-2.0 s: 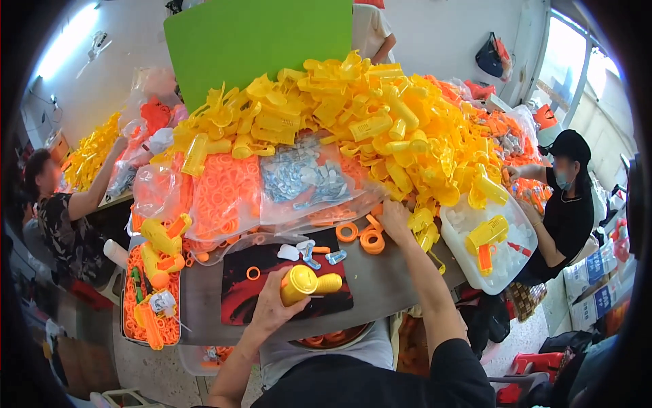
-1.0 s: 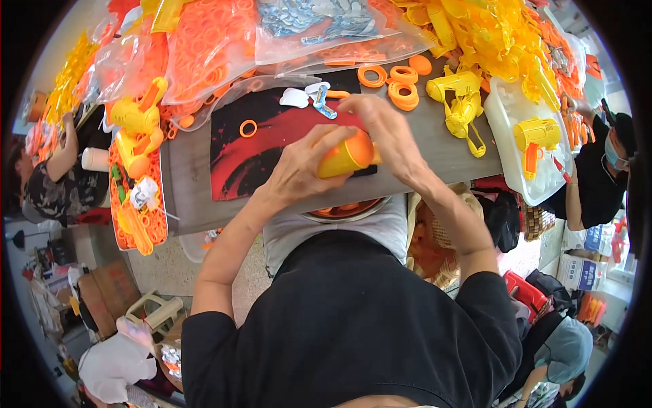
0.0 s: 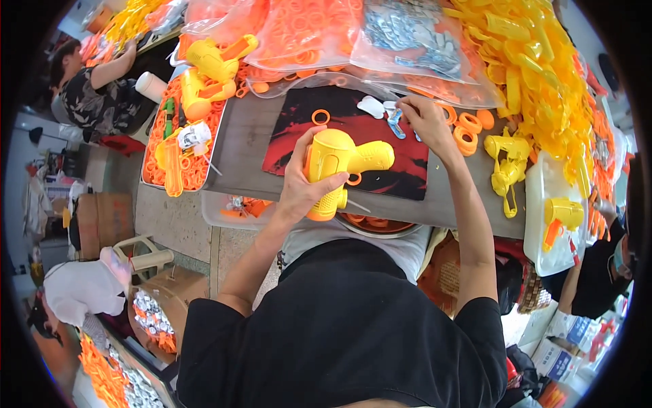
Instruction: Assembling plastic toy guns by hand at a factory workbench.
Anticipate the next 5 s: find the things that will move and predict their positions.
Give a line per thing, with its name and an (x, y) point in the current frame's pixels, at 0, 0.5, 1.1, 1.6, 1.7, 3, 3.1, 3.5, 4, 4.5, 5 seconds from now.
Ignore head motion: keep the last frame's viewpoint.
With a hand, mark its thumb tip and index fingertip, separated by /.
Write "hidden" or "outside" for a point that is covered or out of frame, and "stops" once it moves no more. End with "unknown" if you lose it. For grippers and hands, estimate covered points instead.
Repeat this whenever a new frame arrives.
yellow toy gun: (334, 168) (285, 178) (269, 146) (334, 134) (340, 136) (332, 168) (294, 177) (264, 172) (305, 143) (338, 140) (371, 137)
orange dome cap: (333, 140) (276, 155) (257, 120) (333, 117) (340, 119) (349, 196) (306, 212) (274, 209) hidden hidden hidden
small orange grip cap: hidden hidden (342, 94) (388, 115) (395, 116) hidden hidden (323, 180) (345, 172) (383, 183) (397, 199)
thin orange ring: (320, 117) (320, 117) (320, 117) (320, 117) (320, 117) (320, 117) (320, 117) (324, 116) (368, 125) (381, 135) (384, 136)
left hand: (346, 177)/(324, 127) (299, 186)/(268, 144) (281, 145)/(247, 117) (346, 154)/(316, 102) (351, 157)/(326, 105) (330, 185)/(316, 138) (290, 157)/(283, 139) (260, 155)/(253, 133) (319, 136)/(296, 98) (349, 135)/(337, 99) (387, 141)/(358, 89)
right hand: (402, 104)/(399, 103) (314, 73)/(312, 72) (358, 87)/(341, 86) (393, 111)/(374, 106) (405, 120)/(386, 103) (361, 163)/(370, 168) (334, 177)/(339, 171) (328, 122)/(329, 116) (366, 137)/(378, 109) (384, 139)/(390, 129) (387, 134)/(392, 128)

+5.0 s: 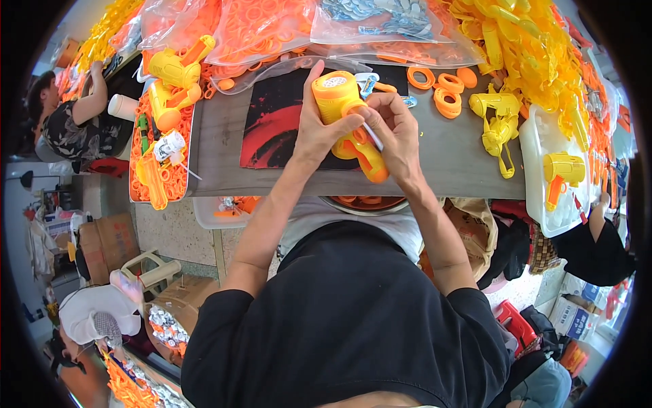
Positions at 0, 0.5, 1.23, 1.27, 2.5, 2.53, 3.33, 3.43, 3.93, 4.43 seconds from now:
yellow toy gun: (343, 114) (350, 114) (342, 125) (340, 125) (351, 125) (351, 125) (349, 129) (350, 128) (359, 129) (349, 127)
orange dome cap: hidden hidden hidden hidden (326, 128) (327, 128) (313, 131) (312, 130) hidden hidden
small orange grip cap: (378, 175) (374, 181) (313, 180) (312, 180) (341, 177) (343, 177) (330, 183) stops
thin orange ring: (357, 110) (358, 125) (359, 143) (358, 142) hidden hidden (375, 143) stops
clear bag of blue stickers: (377, 17) (377, 17) outside outside (376, 23) stops
orange slotted strip: hidden hidden hidden hidden (358, 107) (352, 113) (340, 128) stops
blue label: (403, 103) (403, 103) (403, 103) (403, 103) (403, 103) (403, 103) (403, 103) (400, 102) (399, 101) (375, 116)
left hand: (360, 115)/(324, 67) (360, 102)/(333, 70) (341, 143)/(333, 105) (341, 143)/(332, 105) (342, 140)/(336, 107) (347, 140)/(340, 106) (326, 128)/(325, 113) (327, 127)/(326, 112) (391, 107)/(389, 83) (327, 123)/(327, 100)
right hand: (360, 108)/(365, 101) (374, 106)/(359, 99) (414, 14)/(401, 3) (413, 18)/(399, 8) (365, 101)/(367, 98) (353, 113)/(357, 110) (417, 102)/(424, 104) (410, 102)/(421, 106) (412, 101)/(415, 107) (389, 119)/(393, 125)

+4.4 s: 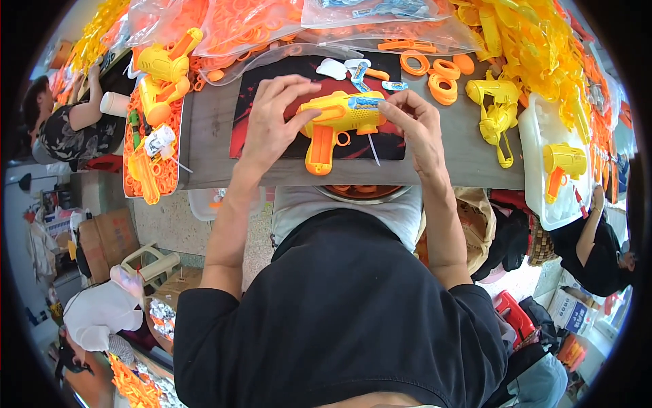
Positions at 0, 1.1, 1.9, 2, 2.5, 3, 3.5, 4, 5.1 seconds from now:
yellow toy gun: (338, 114) (334, 115) (337, 117) (336, 116) (341, 119) (326, 119) (329, 118) (323, 121) (322, 131)
small orange grip cap: (318, 169) (318, 168) (320, 170) (320, 171) (316, 172) (359, 159) (360, 160) (362, 163) (361, 166)
thin orange ring: (367, 131) hidden (370, 131) (370, 132) hidden hidden hidden (300, 146) (297, 147)
orange slotted strip: (328, 112) (318, 114) (325, 115) (326, 115) (345, 112) hidden hidden hidden hidden
blue label: (364, 102) (323, 113) (332, 113) (333, 112) (346, 111) hidden hidden hidden hidden
orange slotted strip: hidden hidden hidden hidden hidden hidden hidden (329, 62) (313, 104)
orange slotted strip: hidden hidden hidden hidden hidden hidden hidden (334, 44) (331, 67)
left hand: (315, 111)/(315, 87) (323, 125)/(322, 109) (324, 127)/(327, 111) (323, 127)/(326, 112) (288, 123)/(277, 91) (322, 137)/(318, 97) (325, 138)/(321, 100) (326, 54)/(324, 57) (324, 115)/(320, 103)
right hand: (380, 105)/(385, 111) (358, 122)/(343, 109) (344, 112)/(344, 91) (343, 111)/(343, 92) (348, 140)/(343, 94) (393, 32)/(389, 21) (386, 35)/(383, 30) (328, 73)/(329, 59) (330, 108)/(332, 104)

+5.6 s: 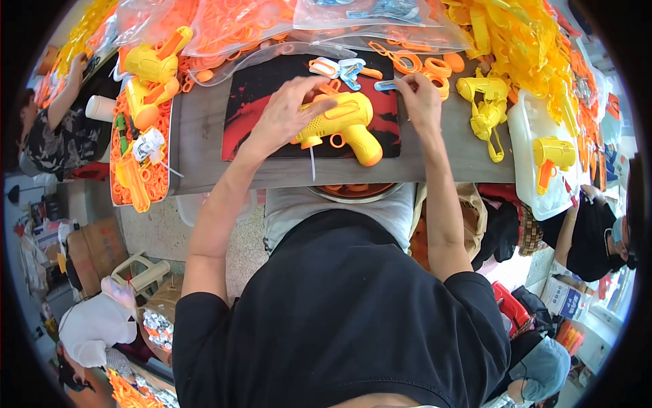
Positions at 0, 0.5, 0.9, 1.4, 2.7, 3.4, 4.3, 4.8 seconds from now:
yellow toy gun: (338, 118) (345, 120) (345, 120) (339, 117) (340, 121) (336, 120) (334, 139) (445, 228)
small orange grip cap: (373, 159) (372, 160) (372, 160) (372, 160) (370, 162) (369, 162) (370, 187) hidden
orange slotted strip: (340, 109) (342, 112) (341, 111) (339, 110) (340, 113) (337, 113) (336, 144) hidden
blue label: (386, 86) (390, 73) (365, 58) (383, 101) (345, 112) (337, 113) (340, 144) (449, 231)
left hand: (331, 103)/(325, 80) (388, 84)/(396, 54) (369, 67)/(370, 60) (334, 120)/(326, 102) (331, 126)/(329, 112) (333, 123)/(333, 107) (326, 144)/(322, 100) (357, 192)/(372, 146)
right hand: (398, 79)/(404, 83) (398, 73)/(384, 81) (369, 82)/(361, 81) (399, 99)/(402, 103) (361, 112)/(369, 105) (356, 110)/(352, 106) (345, 157)/(347, 111) (446, 231)/(461, 211)

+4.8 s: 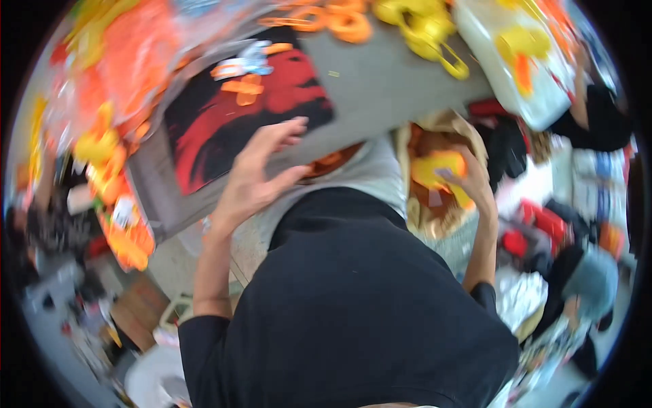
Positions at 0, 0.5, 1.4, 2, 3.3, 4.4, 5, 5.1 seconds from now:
yellow toy gun: (106, 175) (106, 175) (75, 212) (244, 104) (230, 137) (260, 114) (258, 108) (258, 108)
thick orange muzzle ring: (348, 26) (348, 26) (353, 26) (249, 67) (253, 107) hidden (289, 80) (289, 80)
orange slotted strip: (248, 91) (248, 91) (248, 91) hidden (255, 84) (248, 118) (238, 117) (238, 117)
left hand: (306, 176)/(301, 123) (149, 172)/(145, 162) (71, 214)/(70, 206) (263, 131)/(231, 79) (227, 166)/(210, 130) (243, 129)/(237, 110) (236, 68)/(221, 46) (255, 67)/(249, 41)
right hand: (442, 174)/(452, 147) (425, 154)/(426, 157) (365, 40)/(366, 27) (279, 78)/(265, 48) (274, 79)/(265, 75) (265, 61)/(261, 53) (252, 57)/(263, 54) (247, 44)/(252, 53)

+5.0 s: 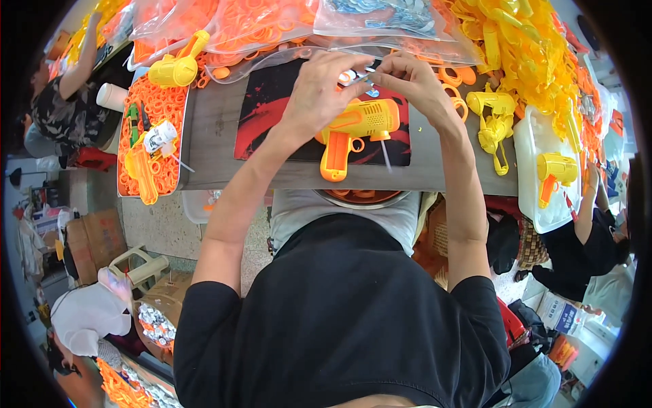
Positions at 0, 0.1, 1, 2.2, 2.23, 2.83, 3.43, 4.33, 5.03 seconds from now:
orange slotted strip: (344, 119) (344, 119) (346, 119) (342, 120) (342, 120) (344, 120) (365, 115) hidden hidden
blue label: (369, 71) (380, 73) (382, 114) (347, 118) (346, 119) (346, 119) (370, 116) hidden hidden
orange slotted strip: (386, 81) (386, 81) (386, 81) (386, 81) (386, 81) (386, 81) (386, 81) (379, 79) (344, 118)
left hand: (363, 80)/(364, 54) (382, 90)/(387, 67) (334, 131)/(334, 114) (341, 131)/(340, 113) (340, 132)/(339, 114) (335, 136)/(347, 123) (320, 136)/(317, 105) (322, 114)/(327, 100) (344, 122)/(333, 103)
right hand: (374, 78)/(378, 80) (388, 69)/(380, 77) (399, 115)/(405, 115) (375, 123)/(363, 104) (374, 122)/(363, 104) (364, 108)/(362, 97) (361, 140)/(361, 95) (384, 86)/(382, 83) (381, 84)/(379, 76)

